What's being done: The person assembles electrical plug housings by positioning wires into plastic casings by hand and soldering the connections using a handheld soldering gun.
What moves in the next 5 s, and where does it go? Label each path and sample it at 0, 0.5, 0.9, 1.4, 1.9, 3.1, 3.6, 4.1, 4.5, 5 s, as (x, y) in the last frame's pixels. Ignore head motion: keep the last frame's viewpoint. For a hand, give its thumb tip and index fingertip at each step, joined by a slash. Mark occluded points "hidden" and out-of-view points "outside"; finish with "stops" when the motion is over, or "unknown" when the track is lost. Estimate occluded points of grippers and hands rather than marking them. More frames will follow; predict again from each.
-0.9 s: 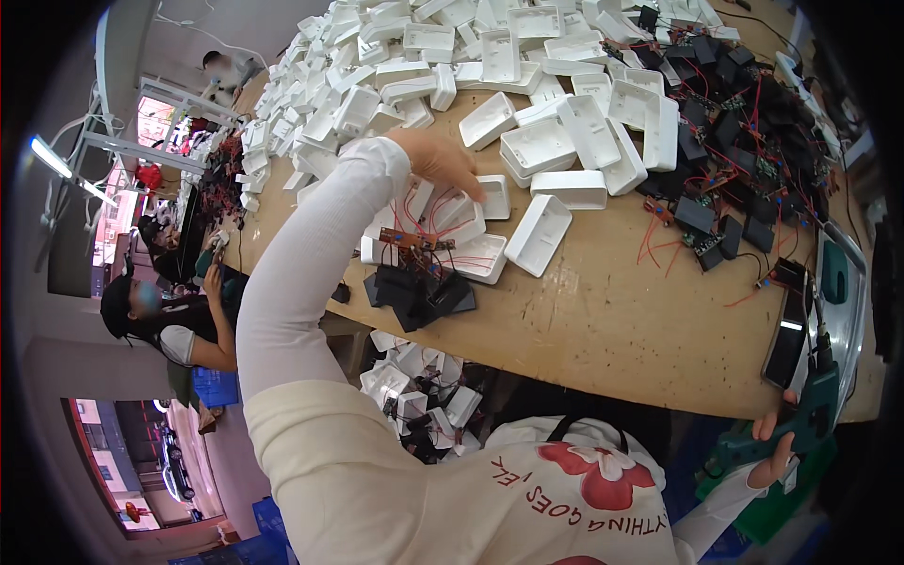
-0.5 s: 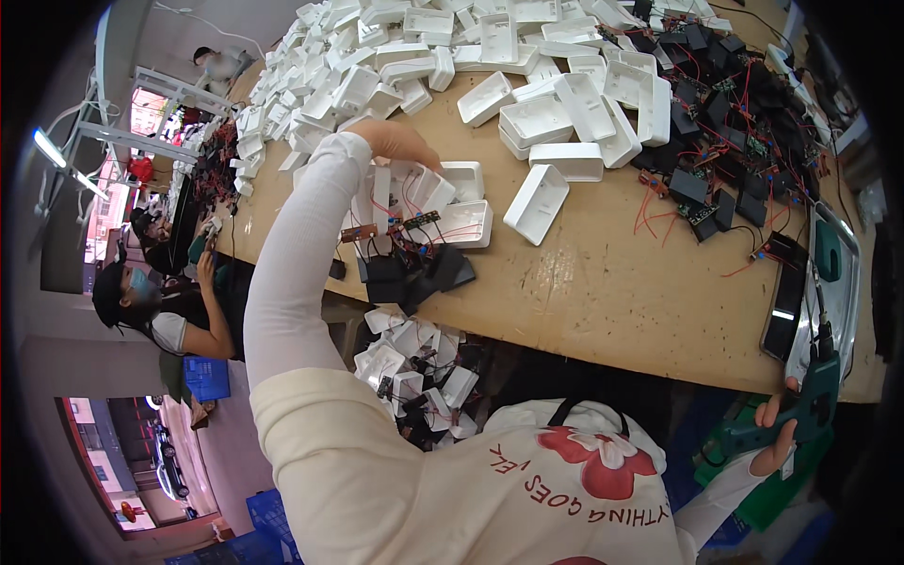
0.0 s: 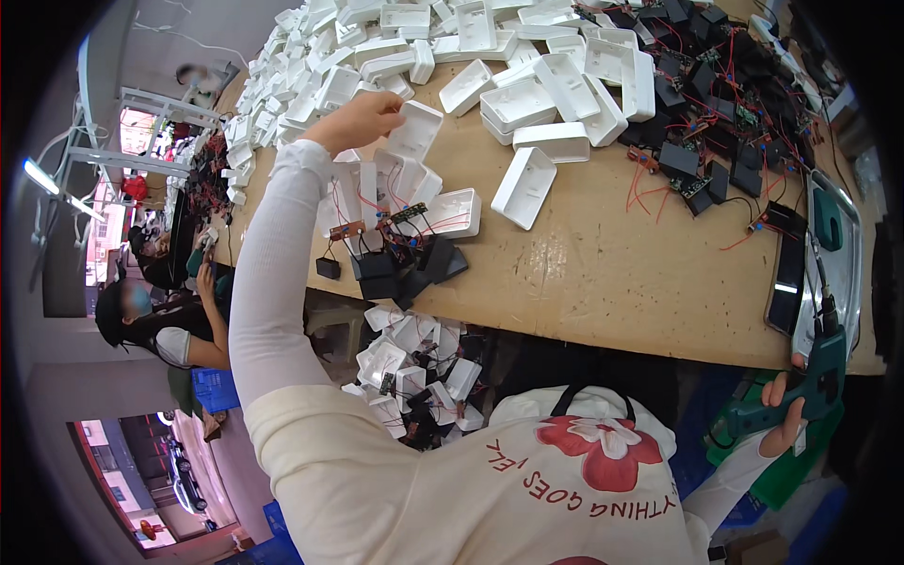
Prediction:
white plastic casing: (414, 131) (434, 118) (637, 200) (644, 253) (706, 316) (685, 305) stops
green soldering gun: (819, 374) (814, 380) (816, 379) (812, 398) (810, 417) (809, 413) (808, 407) (797, 392) (756, 353) (750, 333)
black capacitor with circuit board and red wires: hidden hidden hidden hidden hidden (599, 229) (589, 245) (595, 301) (557, 277) (566, 284)
left hand: (400, 126)/(402, 121) (415, 100)/(424, 88) (601, 245)/(609, 245) (620, 255)/(610, 199) (674, 308)/(698, 296) (629, 207)/(638, 195) (602, 208)/(585, 190) (612, 259)/(623, 250) (651, 326)/(667, 318) (661, 326)/(667, 324)
right hand: (799, 397)/(813, 356) (793, 402)/(809, 364) (795, 406)/(813, 362) (790, 425)/(805, 377) (789, 442)/(808, 394) (790, 437)/(807, 396) (785, 431)/(801, 382) (775, 427)/(786, 368) (736, 376)/(743, 322) (725, 360)/(736, 310)

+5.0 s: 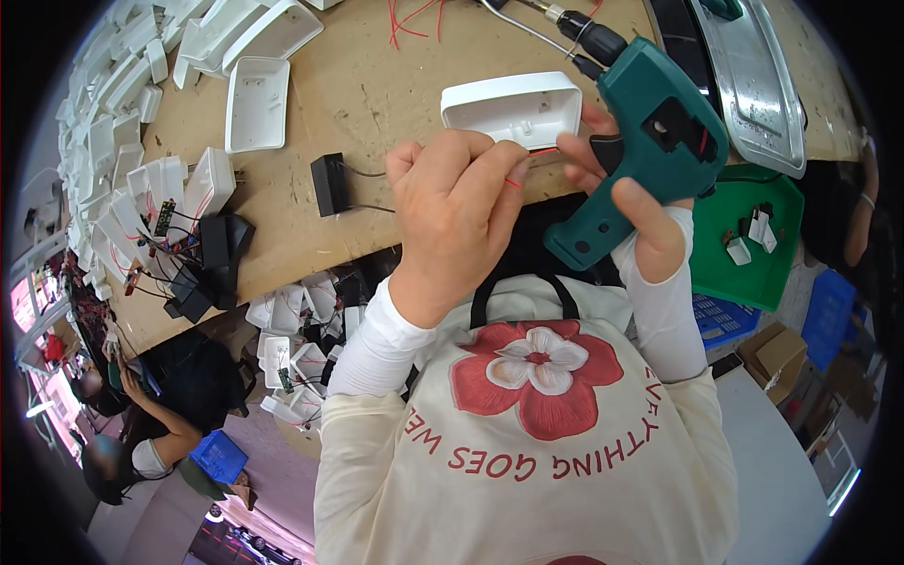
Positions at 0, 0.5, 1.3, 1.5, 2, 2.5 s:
white plastic casing: (511, 110) (511, 110) (511, 110) (524, 107) stops
green soldering gun: (660, 127) (668, 165) (754, 227) (732, 284) (711, 241) (696, 302)
black capacitor with circuit board and red wires: (333, 185) (342, 186) (354, 189) stops
left hand: (511, 168)/(513, 161) (529, 196)/(534, 189) (511, 172)/(518, 164) (508, 136)/(513, 128) (514, 118)/(512, 110) (514, 122)/(511, 112)
right hand: (634, 178)/(621, 103) (587, 201)/(605, 153) (675, 258)/(698, 186) (666, 312)/(681, 246) (655, 277)/(671, 208) (643, 322)/(663, 263)

